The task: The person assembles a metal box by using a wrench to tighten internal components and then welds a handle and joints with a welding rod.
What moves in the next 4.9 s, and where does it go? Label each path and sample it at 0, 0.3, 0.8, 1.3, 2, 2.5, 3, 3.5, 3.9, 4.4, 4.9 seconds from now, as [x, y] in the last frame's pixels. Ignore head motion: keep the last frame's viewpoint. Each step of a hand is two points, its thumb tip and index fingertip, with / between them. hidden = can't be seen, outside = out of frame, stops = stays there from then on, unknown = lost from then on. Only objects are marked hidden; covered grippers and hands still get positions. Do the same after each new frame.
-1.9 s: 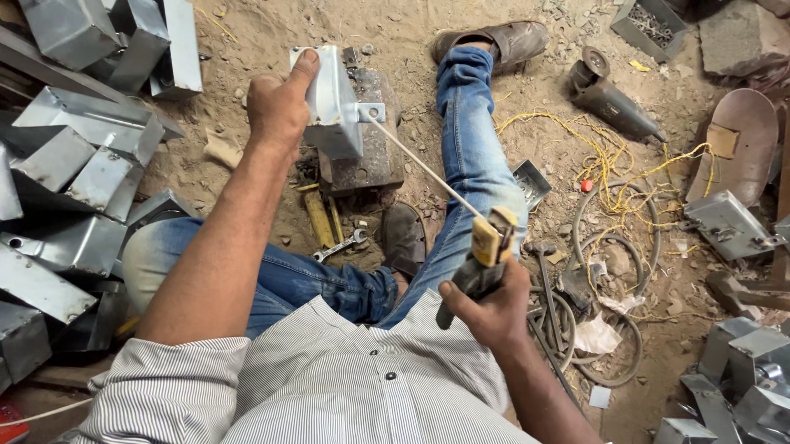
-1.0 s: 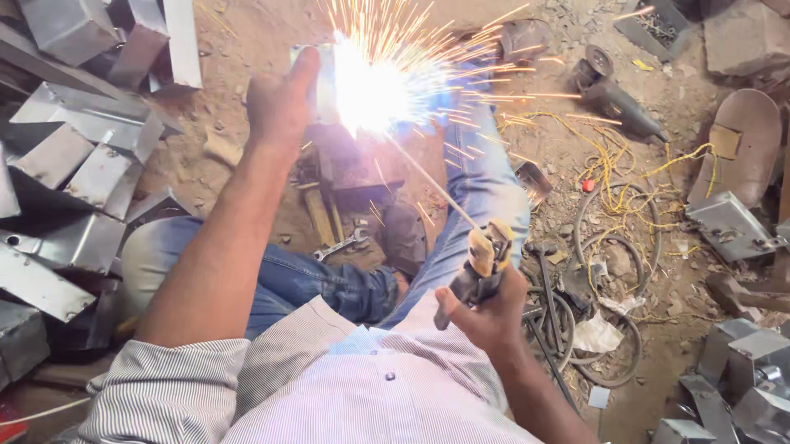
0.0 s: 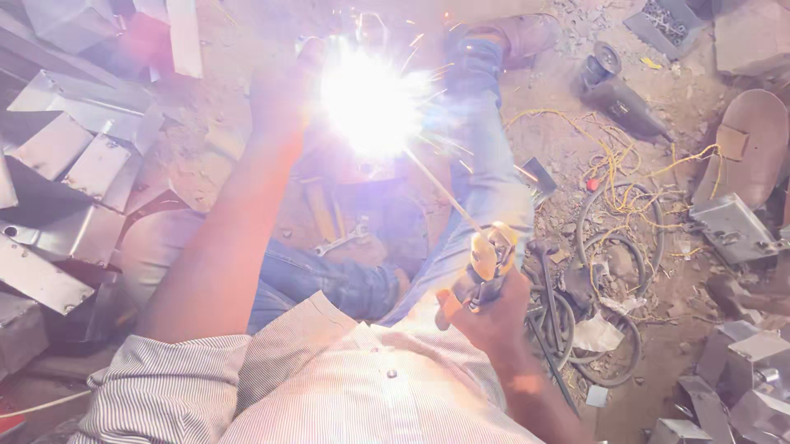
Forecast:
galvanized metal box with tab: [336, 96] [336, 92] [335, 96] [335, 97] [336, 99] [339, 96] [336, 97] [336, 97] [336, 97] [336, 97] [314, 104]
yellow and black electrode holder with welding rod: [490, 255] [491, 255] [497, 259] [492, 257] [500, 252] [500, 255] [499, 255] [497, 253] [503, 256] [512, 261] [522, 272]
left hand: [319, 48]/[311, 93] [320, 55]/[317, 78] [316, 45]/[301, 95] [314, 47]/[307, 94] [319, 48]/[309, 98] [315, 51]/[317, 64] [317, 49]/[304, 100] [313, 53]/[307, 101] [318, 55]/[313, 77] [315, 50]/[311, 97] [270, 61]/[282, 98]
right hand: [442, 292]/[465, 272] [444, 291]/[468, 274] [448, 295]/[472, 276] [447, 295]/[467, 281] [451, 289]/[471, 274] [452, 292]/[474, 266] [449, 290]/[471, 270] [447, 291]/[465, 275] [450, 292]/[469, 277] [456, 294]/[477, 271] [460, 307]/[484, 283]

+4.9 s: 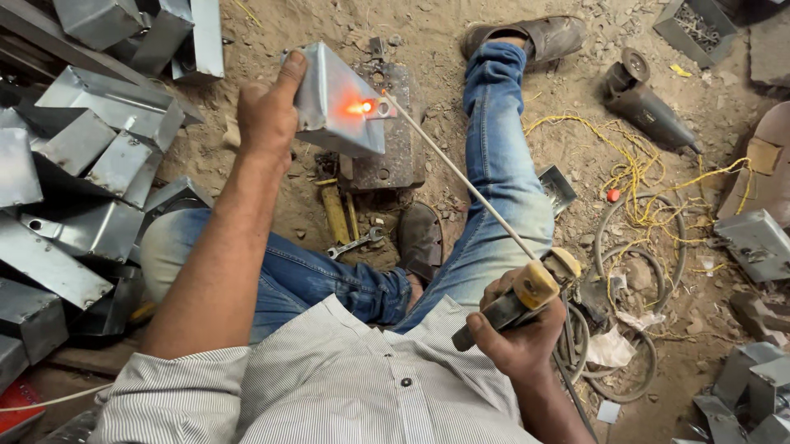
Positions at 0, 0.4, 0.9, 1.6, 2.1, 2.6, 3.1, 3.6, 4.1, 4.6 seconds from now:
galvanized metal box with tab: [336, 101] [337, 103] [336, 103] [340, 104] [340, 103] [339, 104] [340, 103] [340, 103] [337, 106] [341, 124]
yellow and black electrode holder with welding rod: [539, 284] [519, 272] [523, 274] [516, 271] [546, 276] [516, 270] [513, 268] [552, 277] [571, 276] [699, 283]
left hand: [295, 57]/[304, 94] [298, 60]/[296, 113] [306, 58]/[297, 115] [310, 65]/[302, 104] [307, 63]/[297, 114] [310, 60]/[301, 114] [315, 68]/[307, 108] [311, 58]/[306, 112] [292, 64]/[304, 100] [262, 111]/[297, 99]
right hand: [474, 315]/[499, 292] [460, 312]/[481, 292] [466, 310]/[489, 287] [462, 309]/[481, 289] [475, 304]/[498, 284] [460, 309]/[482, 285] [460, 309]/[479, 294] [483, 305]/[509, 280] [497, 299]/[521, 287] [592, 296]/[627, 282]

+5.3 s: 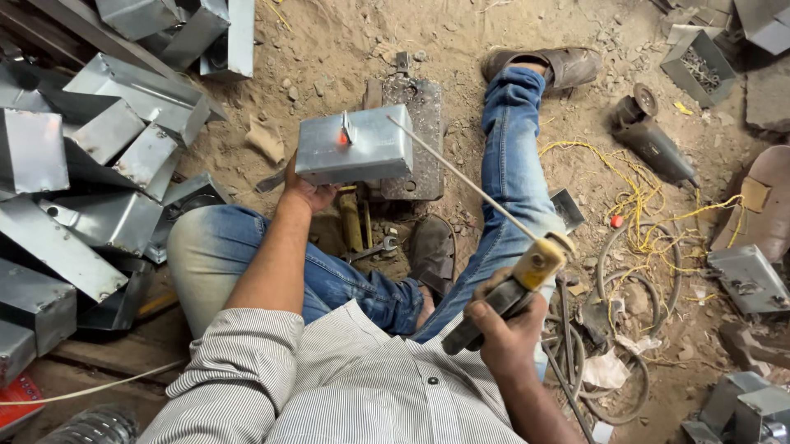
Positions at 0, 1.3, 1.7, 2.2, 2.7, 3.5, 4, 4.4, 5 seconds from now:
yellow and black electrode holder with welding rod: [537, 265] [484, 255] [482, 257] [479, 255] [481, 257] [463, 274] [451, 283] [523, 231] [512, 264]
left hand: [314, 141]/[328, 145] [325, 159]/[329, 162] [324, 159]/[328, 162] [324, 159]/[330, 163] [319, 160]/[326, 162] [325, 157]/[331, 159] [319, 150]/[334, 155] [310, 141]/[330, 147] [316, 152]/[327, 155]
right hand: [474, 305]/[491, 287] [434, 298]/[450, 277] [433, 299]/[445, 280] [433, 301]/[447, 292] [433, 299]/[449, 287] [427, 305]/[442, 287] [445, 297]/[453, 279] [493, 273]/[485, 270] [468, 304]/[485, 286]

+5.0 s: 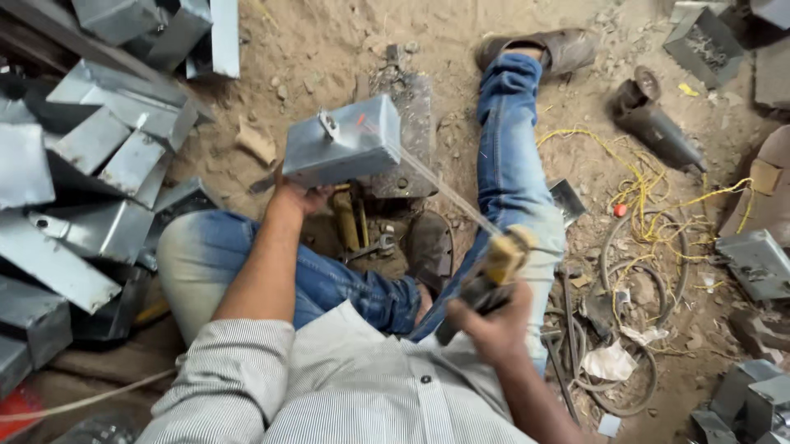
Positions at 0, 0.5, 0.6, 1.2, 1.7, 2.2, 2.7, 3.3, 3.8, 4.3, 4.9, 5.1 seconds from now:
yellow and black electrode holder with welding rod: [504, 259] [469, 249] [468, 250] [467, 255] [466, 254] [479, 256] [469, 253] [490, 257] [470, 254] [470, 253] [522, 263] [520, 260]
right hand: [461, 300]/[477, 282] [423, 293]/[438, 272] [423, 295]/[436, 276] [421, 299]/[436, 280] [424, 301]/[443, 283] [431, 294]/[449, 282] [421, 297]/[440, 279] [433, 296]/[450, 286] [421, 297]/[437, 278] [424, 302]/[440, 291] [454, 293]/[475, 275] [454, 291]/[477, 270]

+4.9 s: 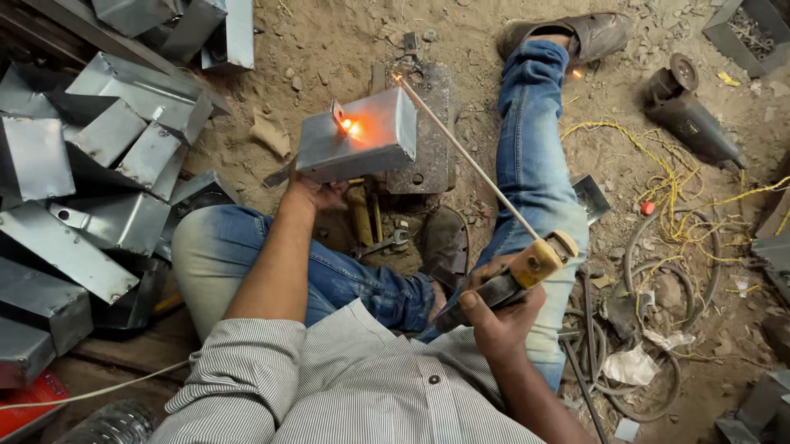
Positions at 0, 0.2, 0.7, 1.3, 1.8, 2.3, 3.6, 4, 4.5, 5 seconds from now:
galvanized metal box with tab: [358, 136] [359, 133] [382, 123] [386, 122] [388, 121] [387, 121] [387, 118] [387, 117] [386, 117] [376, 108]
yellow and black electrode holder with welding rod: [538, 261] [537, 258] [515, 248] [506, 245] [509, 247] [504, 237] [509, 235] [507, 241] stops
left hand: [324, 145]/[329, 150] [318, 143]/[328, 147] [318, 142]/[342, 140] [320, 141]/[348, 139] [323, 139]/[351, 143] [321, 139]/[350, 141] [323, 133]/[349, 138] [321, 129]/[347, 134] [321, 128]/[346, 135] [320, 113]/[348, 121]
right hand: [467, 292]/[488, 273] [467, 289]/[491, 268] [460, 284]/[477, 279] [456, 279]/[476, 274] [457, 280]/[476, 275] [459, 278]/[477, 272] [460, 274]/[480, 265] [461, 277]/[481, 249] [457, 281]/[478, 276] [465, 285]/[495, 257]

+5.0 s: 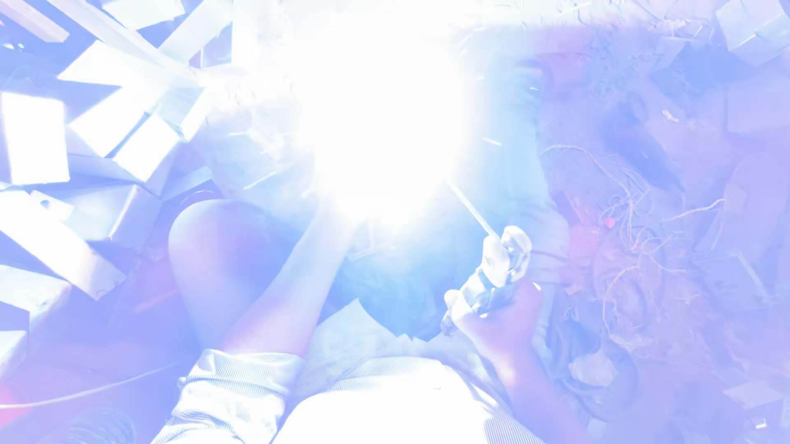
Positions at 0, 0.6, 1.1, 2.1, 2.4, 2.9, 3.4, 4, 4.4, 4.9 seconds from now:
galvanized metal box with tab: [379, 136] [384, 148] [386, 147] [388, 147] [388, 148] [388, 159] [367, 130] [376, 131] [376, 133] [380, 138]
yellow and black electrode holder with welding rod: [502, 259] [512, 266] [496, 258] [528, 268] [533, 268] [539, 270] [544, 267] [526, 263] [527, 267] [517, 270]
left hand: [327, 138]/[352, 147] [325, 159]/[347, 166] [326, 159]/[349, 164] [322, 158]/[347, 162] [327, 157]/[350, 161] [327, 163]/[353, 156] [305, 132]/[332, 164] [313, 135]/[330, 160] [316, 134]/[325, 159] [317, 142]/[329, 166]
right hand: [461, 298]/[489, 272] [457, 297]/[478, 282] [446, 292]/[464, 291] [464, 293]/[491, 277] [468, 292]/[492, 279] [475, 291]/[499, 278] [483, 307]/[505, 289] [473, 312]/[496, 297] [475, 314]/[497, 302] [467, 314]/[489, 304]

